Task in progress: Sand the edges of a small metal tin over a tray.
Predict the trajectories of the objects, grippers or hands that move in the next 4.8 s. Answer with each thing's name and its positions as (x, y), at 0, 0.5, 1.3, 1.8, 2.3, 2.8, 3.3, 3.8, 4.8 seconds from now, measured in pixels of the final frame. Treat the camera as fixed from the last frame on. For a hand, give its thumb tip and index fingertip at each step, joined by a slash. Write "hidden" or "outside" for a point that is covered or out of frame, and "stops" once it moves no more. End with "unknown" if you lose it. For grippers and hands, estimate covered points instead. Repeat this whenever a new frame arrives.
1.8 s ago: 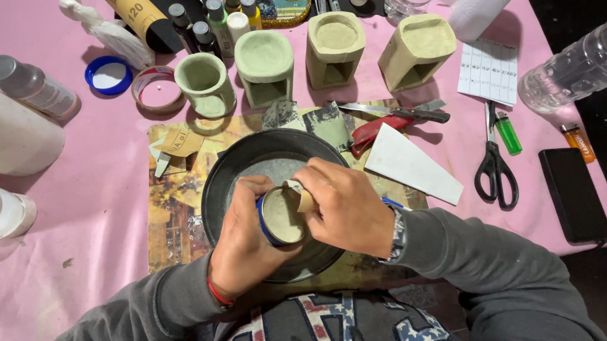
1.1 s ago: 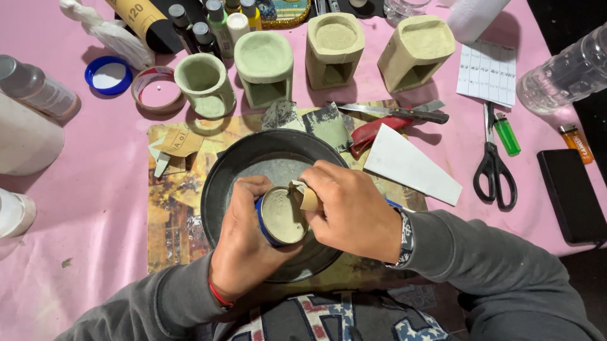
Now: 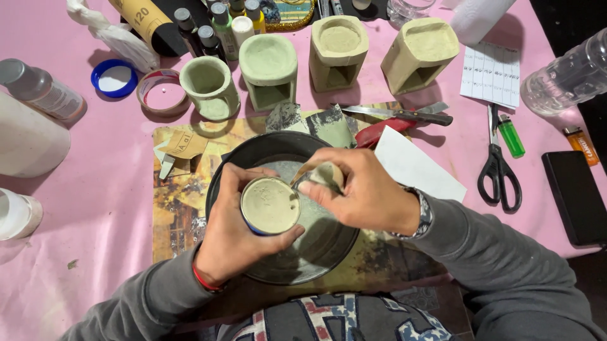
small blue metal tin: (270, 207) (289, 223) (289, 224) (289, 225) (286, 221) (274, 207) (273, 211) (273, 202) (270, 201)
worn sandpaper sheet with tan backing: (321, 176) (298, 206) (297, 207) (297, 211) (296, 211) (318, 179) (314, 175) (320, 182) (298, 201)
left hand: (300, 229)/(260, 177) (314, 241)/(283, 192) (314, 244)/(284, 196) (313, 243)/(284, 196) (313, 239)/(281, 190) (303, 240)/(279, 179) (296, 242)/(280, 182) (241, 174)/(282, 177) (249, 178)/(274, 182)
right hand: (306, 190)/(308, 182) (292, 206)/(289, 192) (297, 211)/(289, 193) (298, 215)/(287, 197) (299, 211)/(286, 194) (305, 189)/(303, 174) (311, 190)/(304, 171) (311, 193)/(307, 177) (314, 200)/(293, 183)

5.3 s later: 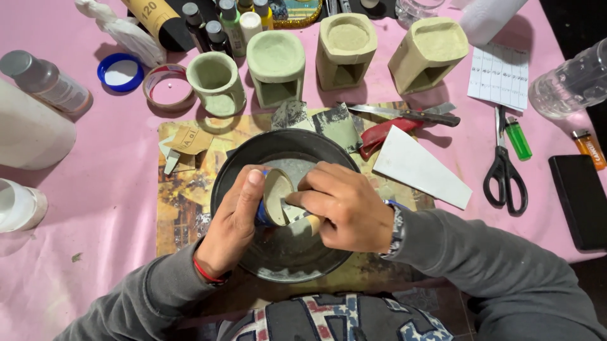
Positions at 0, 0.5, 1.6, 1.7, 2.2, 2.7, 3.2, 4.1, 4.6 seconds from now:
worn sandpaper sheet with tan backing: (301, 219) (298, 215) (297, 213) (296, 219) (302, 218) (297, 201) (298, 217) (297, 211) (333, 164)
left hand: (252, 175)/(279, 179) (249, 174)/(277, 179) (250, 177)/(274, 179) (247, 174)/(268, 173) (245, 175)/(268, 171) (253, 176)/(281, 177) (253, 178)/(277, 179) (259, 186)/(279, 178) (243, 174)/(275, 167)
right hand: (313, 215)/(290, 198) (317, 209)/(288, 184) (311, 210)/(285, 183) (311, 222)/(282, 195) (317, 225)/(285, 209) (319, 205)/(290, 181) (308, 222)/(280, 208) (307, 217)/(284, 189) (316, 169)/(310, 161)

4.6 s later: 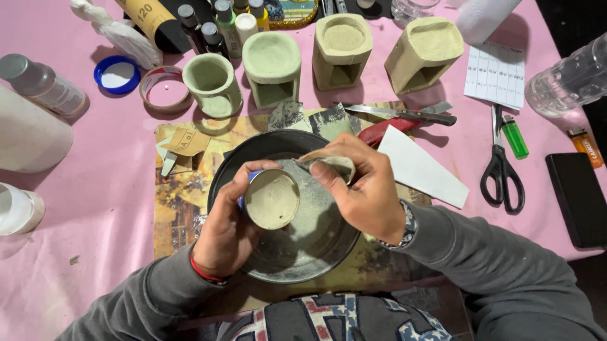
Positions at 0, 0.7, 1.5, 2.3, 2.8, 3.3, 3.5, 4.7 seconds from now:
small blue metal tin: (270, 198) (269, 200) (268, 206) (263, 214) (264, 211) (241, 191) (249, 193) (274, 177)
worn sandpaper sheet with tan backing: (329, 166) (315, 169) (310, 188) (309, 176) (314, 164) (291, 165) (291, 164) (314, 179)
left hand: (240, 177)/(272, 169) (244, 178)/(272, 165) (252, 181)/(274, 177) (262, 195)/(281, 181) (263, 190)/(285, 179) (215, 161)/(253, 163) (224, 163)/(256, 161) (254, 154)/(268, 147)
right hand: (312, 171)/(306, 163) (300, 201)/(305, 134) (306, 208)/(285, 164) (304, 174)/(299, 167) (316, 159)/(328, 156) (321, 224)/(318, 105) (300, 195)/(289, 162) (324, 187)/(300, 194)

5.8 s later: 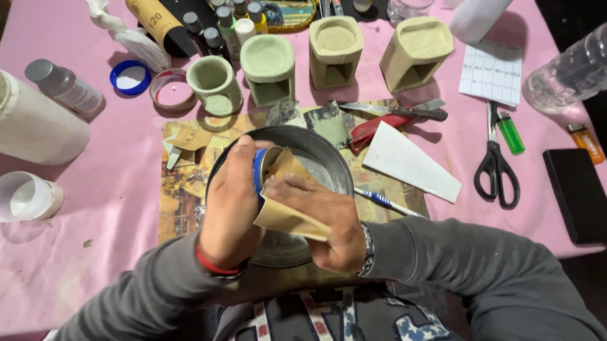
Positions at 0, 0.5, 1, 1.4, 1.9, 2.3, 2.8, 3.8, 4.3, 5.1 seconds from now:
small blue metal tin: (267, 170) (276, 188) (265, 193) (251, 199) (256, 193) (266, 193) (258, 195) (261, 191) (256, 194) (249, 190)
worn sandpaper sheet with tan backing: (290, 201) (308, 174) (295, 194) (273, 230) (285, 212) (303, 192) (297, 208) (299, 200) (300, 170) (307, 190)
left hand: (240, 143)/(270, 150) (299, 207)/(276, 170) (258, 179)/(259, 162) (252, 161)/(271, 181) (260, 153)/(281, 172) (253, 183)/(262, 163) (243, 182)/(252, 165) (233, 156)/(263, 161) (263, 209)/(244, 176) (216, 160)/(247, 166)
right hand: (307, 224)/(274, 192) (325, 178)/(326, 193) (301, 219)/(285, 206) (292, 239)/(262, 221) (308, 250)/(272, 204) (312, 218)/(299, 210) (295, 231)/(288, 225) (296, 224)/(281, 221) (312, 174)/(289, 187) (317, 209)/(308, 199)

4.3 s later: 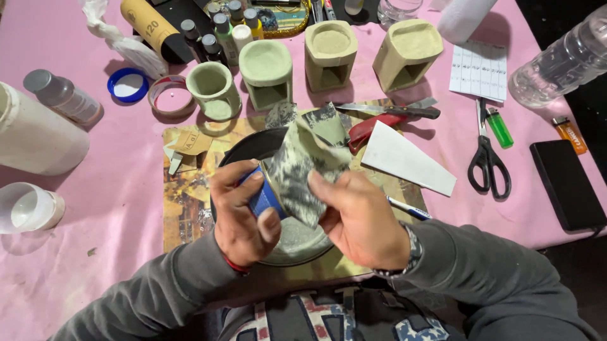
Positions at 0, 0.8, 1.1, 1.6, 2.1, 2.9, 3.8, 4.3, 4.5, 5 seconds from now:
worn sandpaper sheet with tan backing: (306, 169) (313, 188) (300, 202) (281, 217) (282, 228) (284, 208) (279, 223) (297, 217) (330, 185) (287, 211)
left hand: (272, 208)/(252, 176) (223, 162)/(253, 167) (244, 164)/(274, 173) (251, 168)/(270, 178) (249, 166)/(275, 178) (249, 166)/(272, 174) (250, 167)/(270, 171) (244, 162)/(269, 173) (241, 155)/(272, 172) (240, 154)/(271, 170)
right hand: (318, 171)/(296, 185) (323, 206)/(313, 197) (319, 215)/(293, 195) (285, 253)/(276, 209) (285, 260)/(272, 219) (280, 236)/(278, 197) (275, 261)/(269, 214) (308, 224)/(293, 211) (334, 214)/(323, 180) (304, 228)/(276, 208)

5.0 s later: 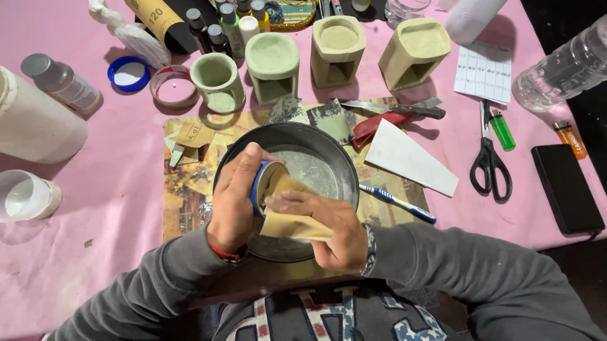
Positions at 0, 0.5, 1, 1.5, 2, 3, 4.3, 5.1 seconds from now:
small blue metal tin: (268, 188) (265, 189) (256, 182) (274, 191) (268, 197) (277, 187) (279, 181) (281, 180)
worn sandpaper sheet with tan backing: (294, 208) (292, 229) (344, 164) (343, 177) (302, 214) (339, 161) (330, 146) (323, 154)
left hand: (248, 149)/(278, 166) (250, 151)/(276, 165) (230, 142)/(267, 153) (256, 152)/(299, 167) (267, 159)/(297, 196) (254, 159)/(287, 164) (296, 199)/(284, 154) (300, 204)/(279, 152)
right hand: (310, 226)/(283, 205) (297, 255)/(283, 220) (359, 188)/(379, 165) (352, 182)/(340, 174) (301, 250)/(294, 217) (345, 169)/(343, 161) (339, 145)/(331, 132) (342, 157)/(318, 132)

